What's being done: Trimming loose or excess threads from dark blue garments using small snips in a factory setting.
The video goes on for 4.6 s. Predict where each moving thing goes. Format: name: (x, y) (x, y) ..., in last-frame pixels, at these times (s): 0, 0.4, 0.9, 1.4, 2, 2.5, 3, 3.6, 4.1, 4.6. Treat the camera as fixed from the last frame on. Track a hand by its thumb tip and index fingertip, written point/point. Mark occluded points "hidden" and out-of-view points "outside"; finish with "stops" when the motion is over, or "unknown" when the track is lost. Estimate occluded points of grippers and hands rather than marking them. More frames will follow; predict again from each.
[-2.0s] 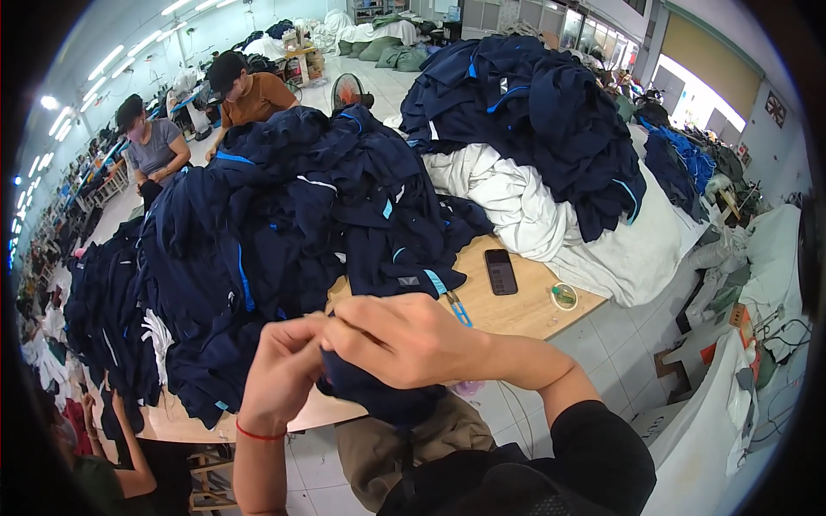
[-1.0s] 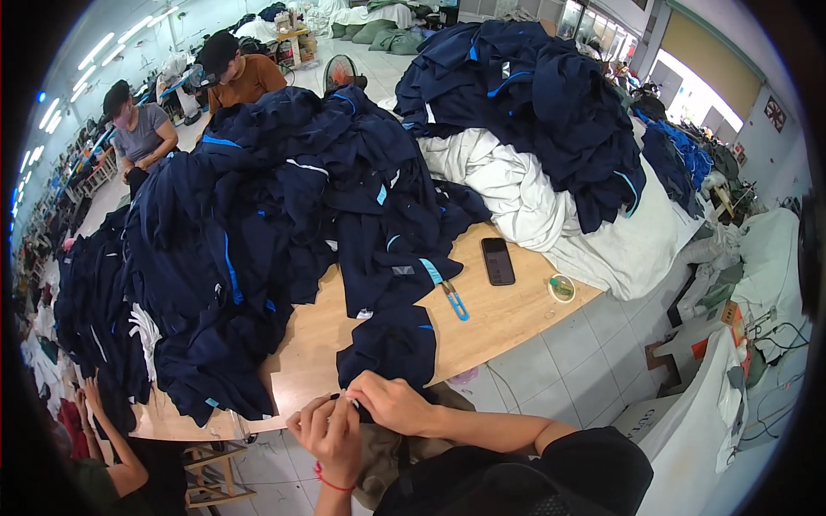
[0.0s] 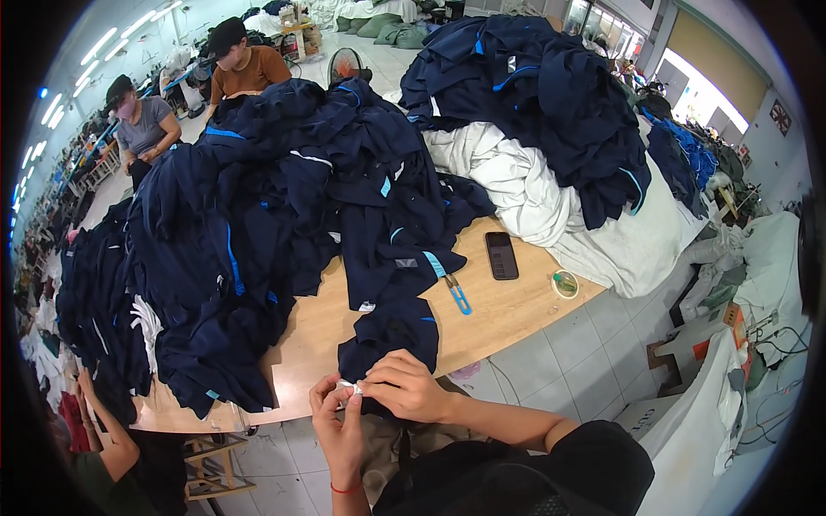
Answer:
navy garment with blue trim and white drawstring: (388, 338) (393, 341) (428, 381) (238, 462) hidden hidden hidden hidden hidden hidden
navy garment with white trim: (363, 280) (363, 280) (363, 280) (363, 280) (363, 280) (363, 280) (369, 271) (334, 349) (334, 334) (352, 329)
navy garment with turquoise trim: (413, 252) (413, 252) (413, 252) (413, 252) (413, 252) (413, 252) (413, 252) (413, 252) (413, 252) (412, 224)
left hand: (358, 399)/(356, 397) (352, 406)/(347, 405) (429, 431)/(399, 385) (278, 479)/(248, 466) unknown
right hand: (371, 396)/(366, 387) (384, 399)/(375, 387) (438, 304)/(414, 298) (334, 471)/(277, 462) (351, 394)/(329, 385) (384, 406)/(370, 394) (434, 385)/(421, 361) (468, 323)/(468, 317) (492, 318)/(495, 309) (432, 194)/(444, 182)

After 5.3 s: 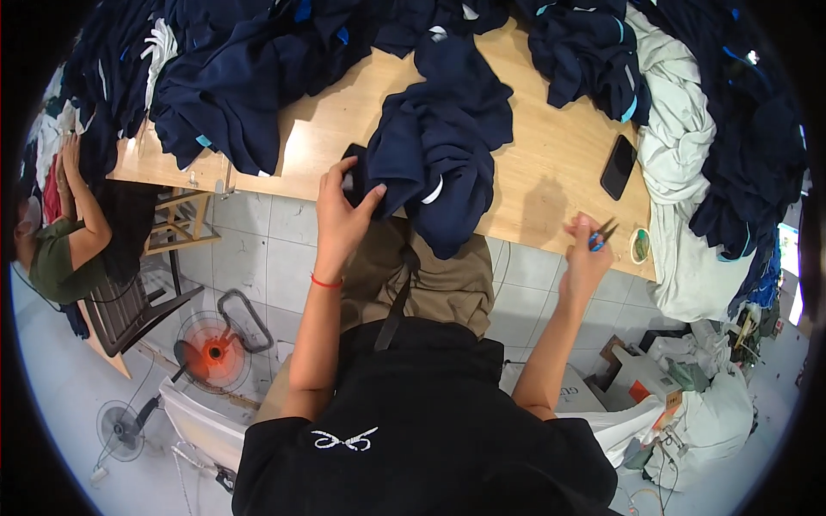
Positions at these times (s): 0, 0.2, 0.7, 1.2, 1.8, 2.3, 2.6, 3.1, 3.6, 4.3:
navy garment with white trim: (439, 142) (440, 145) (453, 163) (450, 187) (454, 187) (453, 172) (442, 167) (445, 158) (453, 171) (455, 174)
blue thread snips: (600, 236) (512, 213) (568, 223) (577, 218) (573, 219) (553, 228) (556, 226) (552, 229) (549, 216) (536, 226)
left hand: (375, 182)/(352, 158) (406, 206)/(386, 175) (337, 208)/(336, 194) (276, 206)/(289, 207) (273, 201)/(300, 191) (266, 208)/(307, 170) (262, 213)/(321, 166) (270, 228)/(345, 172) (356, 208)/(358, 199) (388, 189)/(393, 202)
right hand: (582, 216)/(578, 214) (471, 202)/(487, 185) (587, 181)/(573, 206) (575, 197)/(559, 225) (567, 201)/(551, 222) (564, 195)/(554, 205) (562, 199)/(553, 197) (557, 202)/(552, 199) (545, 199)/(538, 199) (504, 224)/(494, 213)

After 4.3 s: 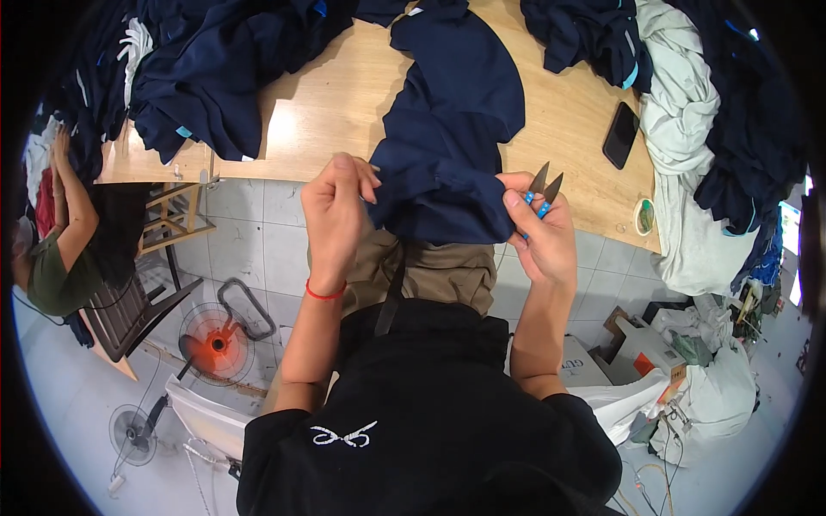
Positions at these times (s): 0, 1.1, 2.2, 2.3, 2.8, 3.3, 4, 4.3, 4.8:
navy garment with white trim: (448, 142) (444, 127) (443, 135) (443, 134) (410, 130) (404, 129) (383, 153) stops
blue thread snips: (539, 196) (547, 200) (493, 220) (495, 221) (550, 211) (544, 214) (585, 184) (540, 188) (527, 174)
left hand: (376, 162)/(382, 176) (449, 199)/(453, 195) (440, 209)/(449, 210) (440, 209)/(449, 210) (325, 119)/(319, 106) (419, 39)/(411, 31) (243, 221)/(243, 219) (289, 202)/(280, 190) (371, 155)/(375, 156)
right hand: (504, 194)/(492, 182) (516, 177)/(510, 160) (463, 217)/(480, 212) (467, 215)/(481, 211) (516, 186)/(523, 194) (523, 189)/(521, 197) (570, 165)/(560, 167) (508, 175)/(506, 174) (500, 161)/(497, 166)

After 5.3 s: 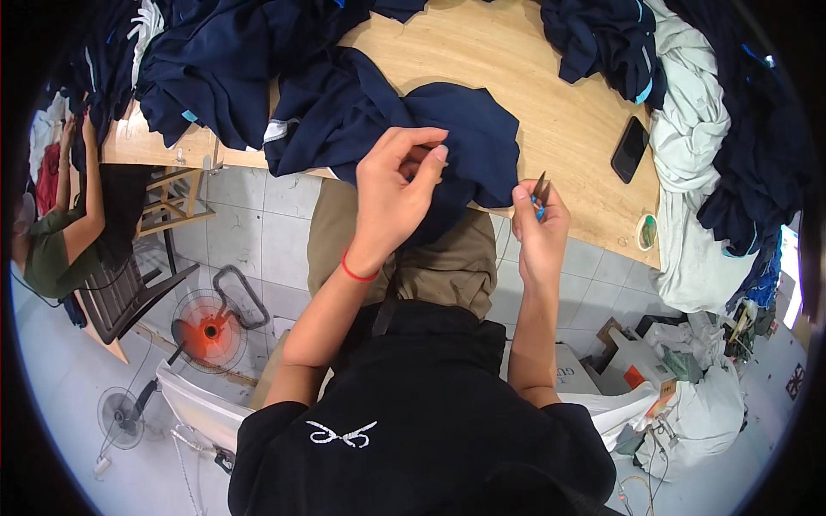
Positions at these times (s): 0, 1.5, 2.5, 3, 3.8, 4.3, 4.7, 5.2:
blue thread snips: (539, 200) (528, 186) (498, 172) (509, 167) (535, 167) (500, 162) (521, 175) (537, 189)
left hand: (444, 152)/(445, 138) (490, 163)/(468, 160) (472, 175)/(468, 166) (473, 172)/(468, 164) (440, 165)/(436, 163) (407, 150)/(406, 141) (448, 160)/(447, 138) (460, 144)/(464, 132)
right hand: (517, 188)/(518, 189) (510, 180)/(532, 169) (492, 178)/(503, 163) (500, 169)/(513, 160) (516, 159)/(536, 150) (475, 144)/(480, 140) (493, 157)/(492, 163) (508, 168)/(506, 171)

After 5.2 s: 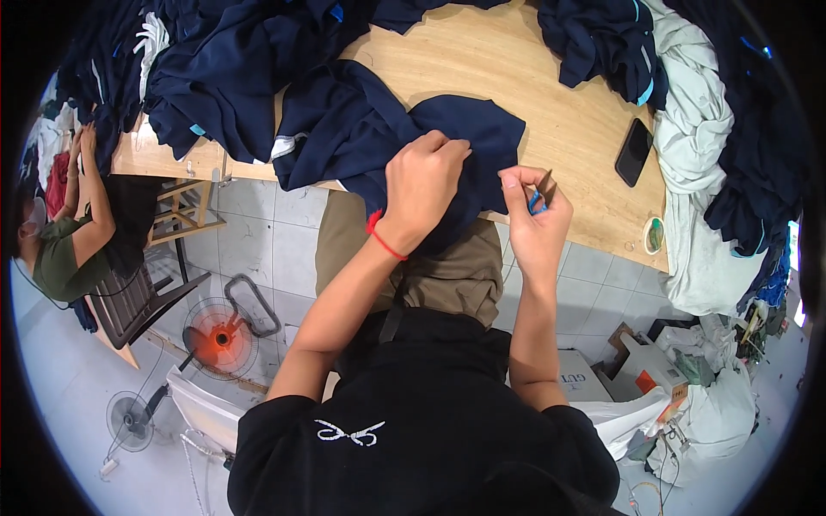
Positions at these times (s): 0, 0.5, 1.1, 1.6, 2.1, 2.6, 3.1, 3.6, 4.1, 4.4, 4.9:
navy garment with white trim: (400, 142) (400, 142) (400, 142) (400, 142) (400, 142) (400, 142) (400, 142) (400, 142) (412, 158) (408, 156) (423, 163)
blue thread snips: (538, 195) (545, 193) (496, 169) (513, 177) (500, 221) (574, 177) (541, 189) (527, 205) (535, 220) (548, 190) (576, 205)
left hand: (461, 152)/(464, 140) (414, 171)/(412, 168) (422, 190)/(422, 181) (440, 175)/(441, 163) (449, 215)/(449, 207) (290, 260)/(283, 250) (351, 184)/(339, 168) (456, 225)/(459, 200) (378, 213)/(379, 201) (397, 206)/(393, 192) (381, 185)/(382, 182)
right hand: (509, 175)/(507, 178) (515, 172)/(512, 172) (473, 154)/(476, 145) (486, 162)/(485, 165) (462, 215)/(467, 213) (555, 164)/(548, 171) (512, 181)/(514, 175) (500, 192)/(508, 184) (491, 204)/(491, 195) (524, 181)/(527, 179) (551, 178)/(555, 175)

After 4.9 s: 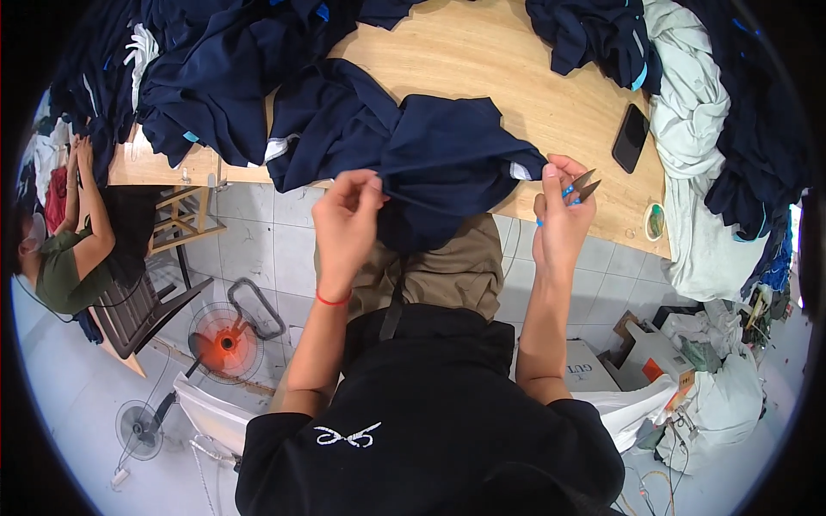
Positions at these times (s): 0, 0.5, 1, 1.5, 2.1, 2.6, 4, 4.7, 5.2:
navy garment with white trim: (413, 157) (406, 168) (400, 172) stops
left hand: (374, 182)/(375, 178) (338, 202)/(339, 193) (299, 184)/(317, 186) (276, 186)/(290, 190) (298, 185)/(298, 212) (309, 186)/(305, 212) (318, 185)/(318, 208) (314, 188)/(320, 196) (312, 187)/(320, 196)

